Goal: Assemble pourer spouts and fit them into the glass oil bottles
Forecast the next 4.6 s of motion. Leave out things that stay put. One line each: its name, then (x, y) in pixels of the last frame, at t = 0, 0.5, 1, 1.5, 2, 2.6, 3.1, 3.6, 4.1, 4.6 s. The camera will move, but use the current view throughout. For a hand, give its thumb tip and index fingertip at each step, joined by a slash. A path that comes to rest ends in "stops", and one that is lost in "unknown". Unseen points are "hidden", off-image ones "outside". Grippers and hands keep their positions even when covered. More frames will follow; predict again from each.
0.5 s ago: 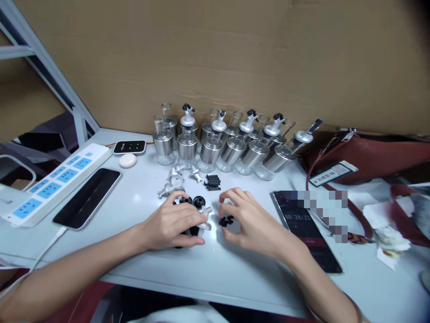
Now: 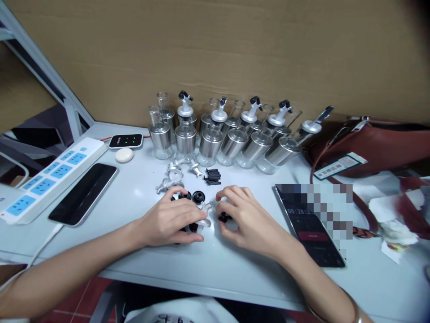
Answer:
small black spout tip cap: hidden hidden (225, 213) (224, 204) (222, 207) (221, 206) (220, 201) (218, 197) (220, 203) (220, 206)
left hand: (204, 236)/(206, 216) (205, 236)/(206, 216) (205, 238)/(204, 218) (204, 236)/(208, 224) (205, 234)/(206, 219) (206, 235)/(208, 218) (204, 229)/(207, 212) (202, 224)/(204, 207) (204, 230)/(209, 214) (205, 234)/(208, 208)
right hand: (221, 219)/(220, 219) (222, 217)/(220, 220) (226, 212)/(222, 213) (225, 206)/(225, 205) (223, 210)/(225, 202) (222, 209)/(221, 207) (226, 198)/(222, 193) (224, 202)/(219, 197) (221, 209)/(221, 207) (216, 210)/(215, 205)

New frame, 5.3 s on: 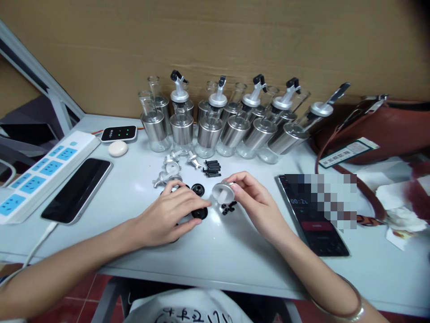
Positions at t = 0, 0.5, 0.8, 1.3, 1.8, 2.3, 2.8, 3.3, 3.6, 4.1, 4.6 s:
silver pourer spout body: (222, 193) (217, 219) (218, 216) (218, 212) (224, 187) (213, 195) (212, 197) (212, 202) stops
black ribbed stopper: (200, 212) (204, 207) (207, 203) (204, 205) (202, 204) (202, 206) (202, 206) (201, 211) stops
left hand: (199, 215)/(209, 208) (198, 216)/(200, 213) (194, 214)/(204, 212) (197, 213)/(202, 208) (195, 210)/(196, 206) (196, 211)/(196, 205) (196, 212)/(196, 206) (195, 221)/(212, 197) (196, 219)/(210, 199) (196, 216)/(209, 201) (194, 219)/(205, 194)
right hand: (229, 184)/(226, 185) (220, 208)/(217, 208) (221, 205)/(218, 205) (222, 203)/(218, 203) (235, 182)/(235, 179) (225, 192)/(227, 188) (224, 197)/(225, 192) (220, 201)/(225, 201) (220, 203)/(225, 202) (218, 204)/(225, 203) (217, 203)/(217, 205)

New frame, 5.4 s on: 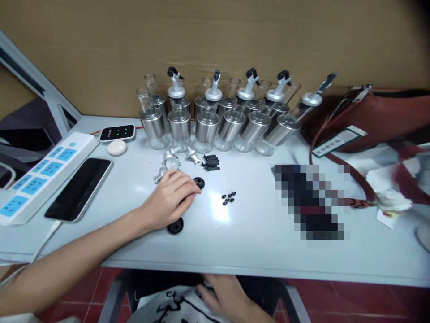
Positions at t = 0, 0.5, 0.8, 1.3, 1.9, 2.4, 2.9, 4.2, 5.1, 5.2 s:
silver pourer spout body: hidden hidden hidden (216, 198) (212, 192) (204, 184) (202, 182) (202, 189) stops
black ribbed stopper: hidden hidden hidden (213, 210) (211, 202) (204, 192) (203, 190) (203, 199) stops
left hand: (194, 192)/(201, 195) (194, 193)/(201, 194) (192, 192)/(200, 195) (199, 198)/(207, 195) (201, 208)/(206, 194) (198, 197)/(197, 190) (199, 195)/(197, 186) (197, 204)/(193, 201) (200, 201)/(194, 200) (201, 202)/(196, 198)
right hand: (199, 284)/(200, 273) (212, 279)/(205, 272) (207, 282)/(201, 283) (212, 170)/(213, 189) (210, 174)/(210, 190) (211, 194)/(206, 187) (212, 195)/(204, 182) (211, 207)/(210, 200) (212, 204)/(209, 197) (210, 207)/(204, 193)

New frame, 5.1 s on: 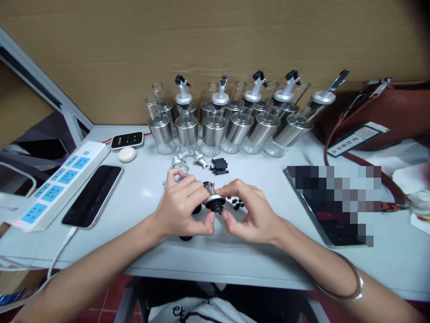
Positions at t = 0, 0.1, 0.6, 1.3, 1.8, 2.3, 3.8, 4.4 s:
silver pourer spout body: (214, 196) (214, 196) (218, 183) (214, 190) (215, 193) (214, 192) (213, 191) (212, 200)
small black spout tip cap: hidden hidden (208, 166) (208, 175) (212, 178) (214, 176) (214, 176) hidden
black ribbed stopper: (216, 205) (216, 205) (218, 196) (211, 203) (209, 206) (209, 206) (204, 204) (201, 210)
black spout lever: (222, 172) (222, 172) (222, 172) (223, 173) (225, 180) (223, 177) (220, 181) (223, 192)
left hand: (211, 207)/(204, 205) (211, 207)/(205, 203) (220, 208)/(219, 182) (210, 199)/(216, 195) (210, 202)/(217, 198) (209, 202)/(217, 197) (206, 198)/(213, 198) (208, 204)/(210, 205)
right hand: (223, 210)/(219, 202) (221, 213)/(215, 198) (223, 199)/(222, 188) (231, 176)/(227, 172) (233, 180)/(231, 183) (224, 186)/(235, 185) (220, 191)/(220, 178) (223, 195)/(212, 192)

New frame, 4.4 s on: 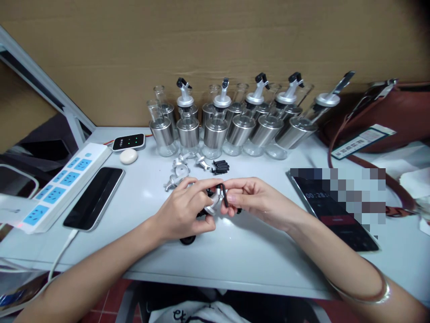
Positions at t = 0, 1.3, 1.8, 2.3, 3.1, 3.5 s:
left hand: (209, 208)/(211, 209) (210, 210)/(205, 216) (209, 211)/(207, 218) (210, 211)/(206, 219) (211, 213)/(205, 217) (208, 213)/(207, 215)
right hand: (224, 199)/(213, 195) (223, 202)/(219, 200) (220, 211)/(208, 203) (219, 212)/(206, 203) (222, 207)/(211, 213) (221, 209)/(211, 203)

